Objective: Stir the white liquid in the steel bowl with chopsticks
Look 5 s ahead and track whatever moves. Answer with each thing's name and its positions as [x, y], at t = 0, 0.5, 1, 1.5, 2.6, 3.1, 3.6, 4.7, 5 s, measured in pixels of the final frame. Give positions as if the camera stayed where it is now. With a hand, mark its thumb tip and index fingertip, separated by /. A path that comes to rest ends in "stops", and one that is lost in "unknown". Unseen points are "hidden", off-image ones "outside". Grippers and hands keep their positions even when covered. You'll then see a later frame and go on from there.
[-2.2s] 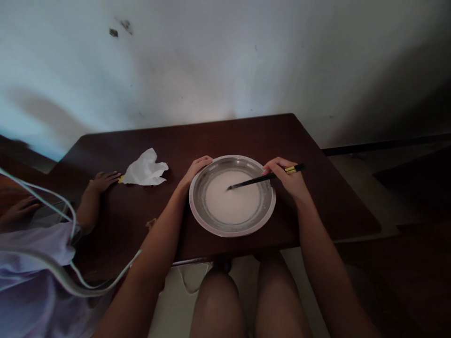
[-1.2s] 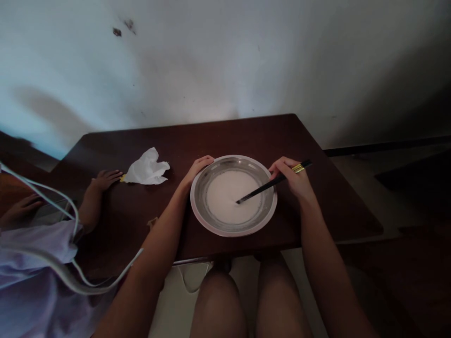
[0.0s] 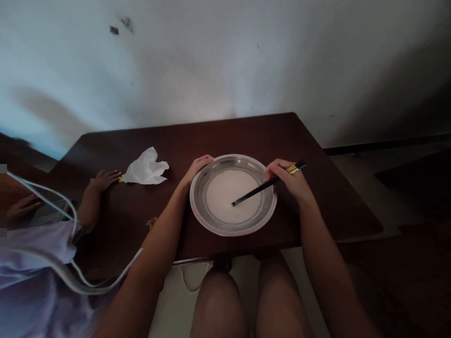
pair of black chopsticks with gold bands: [269, 184] [275, 180] [275, 177] [268, 178] [276, 181] [271, 175] [268, 183] [278, 176] [279, 176]
right hand: [271, 163]/[266, 172] [274, 161]/[269, 170] [275, 160]/[270, 169] [272, 163]/[267, 170] [276, 159]/[271, 169] [274, 161]/[269, 169] [270, 165]/[266, 172] [278, 159]/[272, 167] [279, 158]/[274, 167]

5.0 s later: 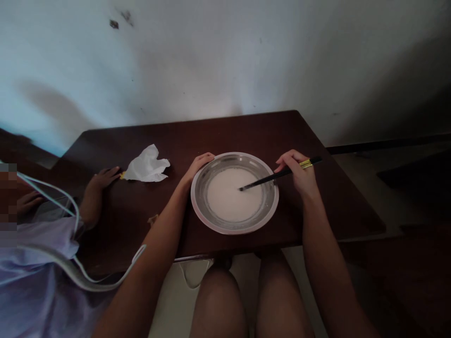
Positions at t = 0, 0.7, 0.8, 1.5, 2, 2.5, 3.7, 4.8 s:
pair of black chopsticks with gold bands: [280, 174] [280, 178] [270, 181] [271, 175] [273, 180] [279, 175] [274, 173] [271, 181]
right hand: [281, 156]/[276, 164] [280, 156]/[274, 166] [273, 162]/[269, 169] [276, 160]/[272, 167] [274, 161]/[270, 169] [278, 158]/[273, 166] [277, 159]/[272, 166] [273, 161]/[270, 169]

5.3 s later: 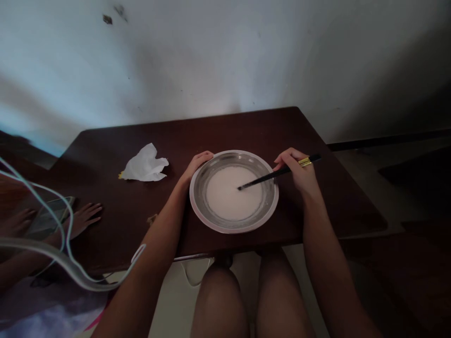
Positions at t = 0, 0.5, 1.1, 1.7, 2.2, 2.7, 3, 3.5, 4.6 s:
pair of black chopsticks with gold bands: [279, 173] [270, 174] [268, 174] [268, 177] [279, 176] [271, 173] [271, 173] [272, 179] [278, 172]

